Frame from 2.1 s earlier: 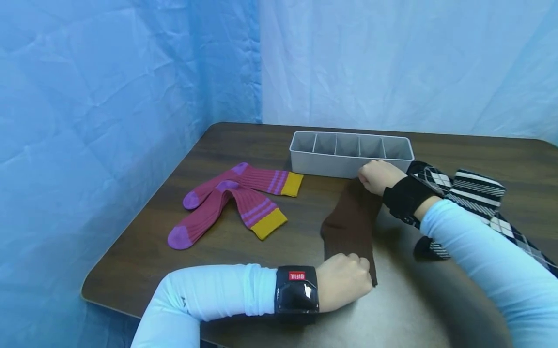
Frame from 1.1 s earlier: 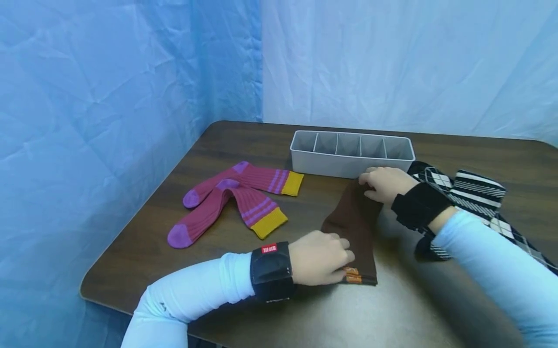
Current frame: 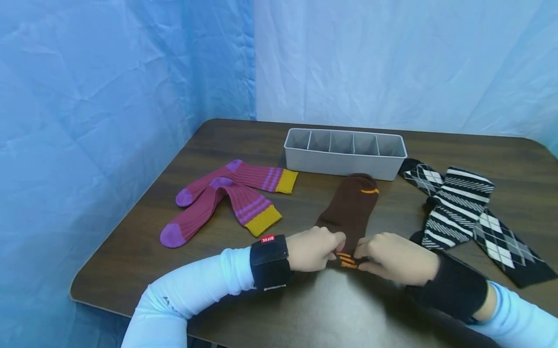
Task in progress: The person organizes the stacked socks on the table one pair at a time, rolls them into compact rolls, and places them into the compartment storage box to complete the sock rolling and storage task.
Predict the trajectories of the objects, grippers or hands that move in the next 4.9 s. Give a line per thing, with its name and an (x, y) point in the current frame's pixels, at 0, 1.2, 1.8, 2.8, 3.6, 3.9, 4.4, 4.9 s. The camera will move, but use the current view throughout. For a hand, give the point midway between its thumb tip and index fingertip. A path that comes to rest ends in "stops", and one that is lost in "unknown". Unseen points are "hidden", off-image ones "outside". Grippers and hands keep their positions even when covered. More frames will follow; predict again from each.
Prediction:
left hand: (333, 256) (333, 251) (332, 235) (335, 243) (338, 251) (337, 251) (338, 236) (343, 235)
right hand: (354, 267) (352, 257) (352, 242) (352, 246) (357, 247) (356, 254) (361, 248) (357, 233)

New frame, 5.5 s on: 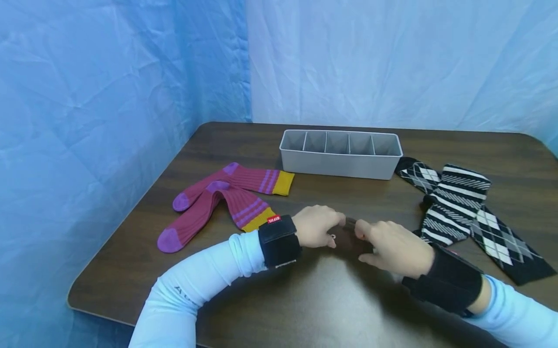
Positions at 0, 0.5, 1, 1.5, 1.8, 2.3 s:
brown socks with orange stripes: (347, 235) (348, 228) (356, 222) (346, 213) (349, 211) hidden
left hand: (336, 236) (341, 214) (340, 223) (340, 213) (338, 212) unknown
right hand: (355, 248) (361, 230) (358, 217) (348, 216) (347, 215) unknown

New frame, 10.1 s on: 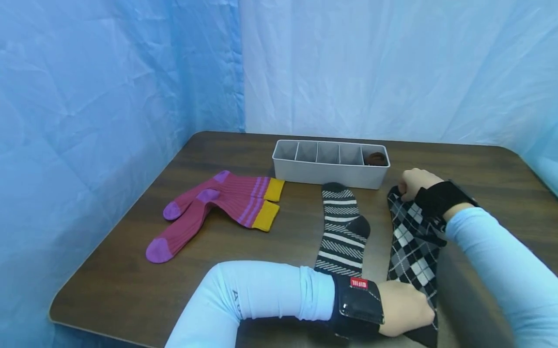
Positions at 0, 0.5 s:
left hand: (414, 325) (399, 323)

